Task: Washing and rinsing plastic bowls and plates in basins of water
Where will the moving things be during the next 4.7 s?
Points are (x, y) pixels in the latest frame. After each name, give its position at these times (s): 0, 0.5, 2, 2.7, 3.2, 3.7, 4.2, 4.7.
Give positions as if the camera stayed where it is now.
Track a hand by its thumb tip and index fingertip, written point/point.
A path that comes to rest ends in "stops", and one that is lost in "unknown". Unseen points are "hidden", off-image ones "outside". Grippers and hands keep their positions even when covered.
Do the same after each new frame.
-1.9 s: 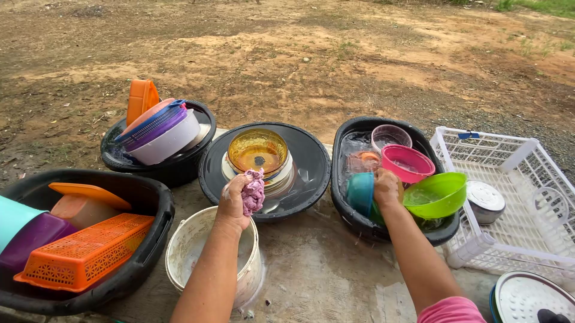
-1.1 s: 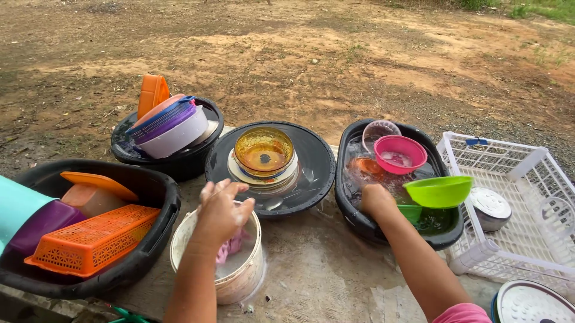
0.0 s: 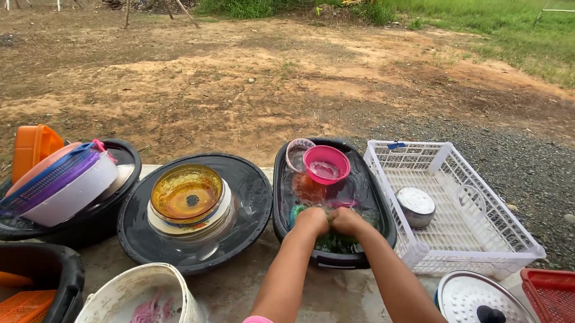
lime green plastic bowl: (331, 230) (322, 194) (328, 205) (308, 197) (318, 197) (81, 209) (13, 296) (36, 286)
left hand: (325, 218)/(323, 218) (314, 184)/(303, 190) (333, 204)/(322, 209) (283, 186)/(285, 183) (319, 184)/(292, 180) (67, 185)/(31, 198) outside (7, 302)/(1, 304)
right hand: (328, 224)/(329, 226) (321, 218)/(316, 211) (335, 195)/(334, 192) (330, 191)/(328, 183) (334, 204)/(337, 173) (328, 225)/(339, 219) (205, 224)/(205, 211) (60, 305)/(77, 286)

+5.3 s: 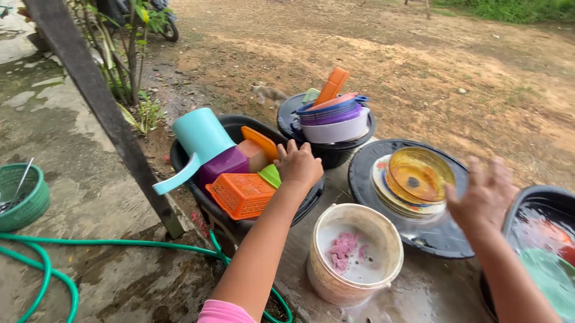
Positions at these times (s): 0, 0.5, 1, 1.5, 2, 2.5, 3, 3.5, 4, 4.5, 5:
teal plastic bowl: hidden hidden (518, 267) (525, 292) (544, 289) (568, 278) (551, 257) (560, 269) (550, 251) outside outside
translucent green plastic bowl: (550, 278) (558, 285) (542, 278) (554, 304) outside outside outside (538, 311) (547, 295) (574, 294) outside
left hand: (320, 161)/(309, 151) (539, 285)/(534, 270) (516, 283)/(516, 269) (556, 272)/(548, 268) (558, 273)/(555, 263) (552, 268)/(550, 246) (513, 260)/(507, 242) (520, 260)/(530, 240) (513, 251)/(512, 226) (551, 246)/(546, 207) (532, 231)/outside
right hand: (444, 190)/(468, 165) (520, 308)/(523, 308) (508, 291)/(501, 288) (548, 289)/(557, 288) (572, 291)/outside outside (530, 300)/(526, 297) (532, 286)/(526, 293) (550, 275)/(554, 282) outside outside

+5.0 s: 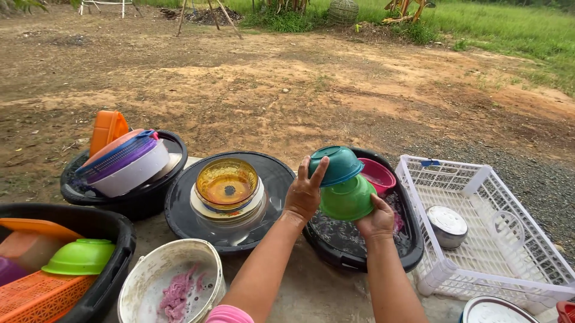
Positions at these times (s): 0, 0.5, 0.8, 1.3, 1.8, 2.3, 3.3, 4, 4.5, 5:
teal plastic bowl: (335, 166) (318, 174) (280, 171) (109, 201) (99, 245) (84, 250) stops
translucent green plastic bowl: (348, 198) (327, 198) (290, 193) hidden hidden hidden hidden hidden hidden hidden
magenta square lid: (397, 222) (397, 222) (397, 222) (397, 222) (397, 222) (397, 222) (355, 205) (359, 199) (355, 218) (359, 223)
left hand: (314, 183)/(326, 160) (299, 195)/(313, 174) (264, 196)/(275, 170) (97, 188)/(75, 185) (99, 235)/(64, 239) (103, 218)/(55, 219) (348, 202)/(332, 194) (339, 188)/(339, 183) (360, 196)/(350, 194) (357, 223)/(357, 221)
right hand: (370, 195)/(365, 185) (347, 184)/(343, 179) (310, 162)/(296, 159) (152, 198)/(156, 191) (120, 260)/(122, 251) (162, 240)/(156, 229) (350, 209)/(355, 207) (367, 211)/(371, 192) (363, 221)/(354, 208) (357, 206)/(359, 214)

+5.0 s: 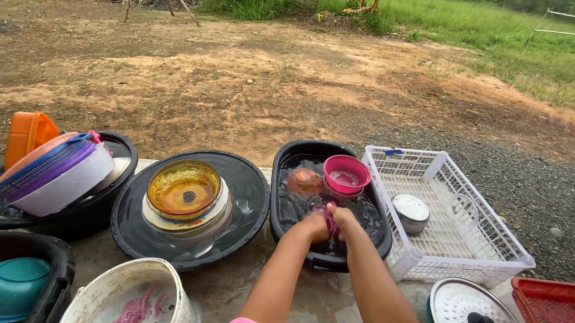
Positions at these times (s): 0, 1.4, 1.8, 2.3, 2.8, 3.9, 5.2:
magenta square lid: (331, 221) (325, 204) (298, 205) outside outside outside outside
pink plastic bowl: (346, 174) (346, 174) (346, 174) (346, 174) (346, 174) (346, 174) (307, 198)
left hand: (329, 223)/(330, 220) (311, 199)/(303, 188) (289, 206)/(290, 198) outside outside (218, 229)/(214, 211) (313, 201)/(296, 192)
right hand: (329, 204)/(330, 211) (335, 201)/(338, 197) (312, 210)/(321, 190) (259, 227)/(258, 213) (257, 231)/(258, 224) (304, 187)/(313, 158) (303, 227)/(303, 222)

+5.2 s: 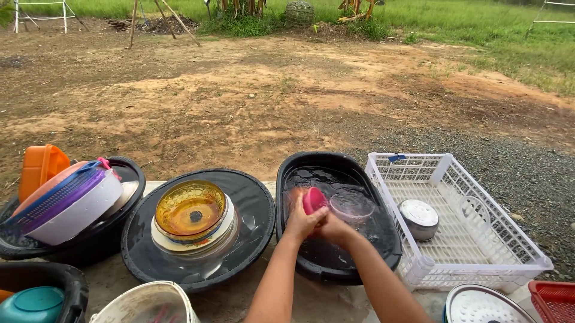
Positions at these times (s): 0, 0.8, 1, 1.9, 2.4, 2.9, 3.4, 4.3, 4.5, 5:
pink plastic bowl: (314, 202) (332, 222) (329, 221) (255, 202) outside (20, 309) (27, 316) stops
orange plastic bowl: (296, 196) (296, 196) (296, 196) (296, 196) (296, 196) (296, 196) (296, 196) (331, 237) (316, 227) (334, 210)
left hand: (321, 204)/(304, 197) (321, 221)/(309, 208) (338, 250)/(334, 238) (224, 189)/(230, 190) outside outside (10, 298)/(10, 289) (327, 199)/(311, 217) (324, 219)/(313, 217) (328, 210)/(327, 197)
right hand: (312, 230)/(312, 224) (340, 215)/(341, 205) (340, 217)/(341, 211) (327, 213)/(326, 210) (209, 200)/(214, 193) (73, 303)/(59, 276) (181, 234)/(169, 217) (323, 219)/(325, 211) (316, 229)/(315, 225) (336, 214)/(342, 204)

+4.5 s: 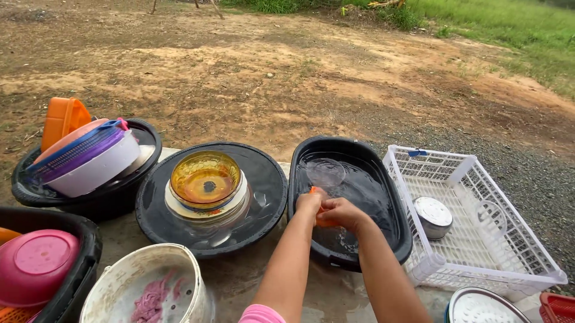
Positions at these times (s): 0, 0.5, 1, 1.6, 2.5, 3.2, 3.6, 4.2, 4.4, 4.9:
pink plastic bowl: (38, 266) (38, 266) (38, 266) (38, 266) (38, 266) (29, 257) (33, 252) (25, 253) stops
orange plastic bowl: (322, 211) (341, 197) (333, 200) (338, 199) (151, 174) outside outside outside outside hidden
clear round plastic container: (325, 172) (325, 172) (325, 172) (325, 172) (325, 172) (325, 172) (325, 172) (325, 172) (325, 172) (317, 188)
left hand: (330, 203)/(320, 201) (335, 195)/(336, 182) (348, 221)/(353, 215) (324, 178)/(327, 179) (141, 156)/(124, 155) outside outside (189, 184)/(171, 166) (297, 225)/(288, 211) (325, 211)/(311, 186)
right hand: (322, 212)/(320, 208) (342, 201)/(349, 191) (341, 200)/(348, 206) (351, 176)/(343, 188) (341, 192)/(343, 191) (67, 253)/(58, 237) (36, 279)/(34, 252) (273, 172)/(282, 150) (315, 206)/(320, 185) (324, 186)/(318, 193)

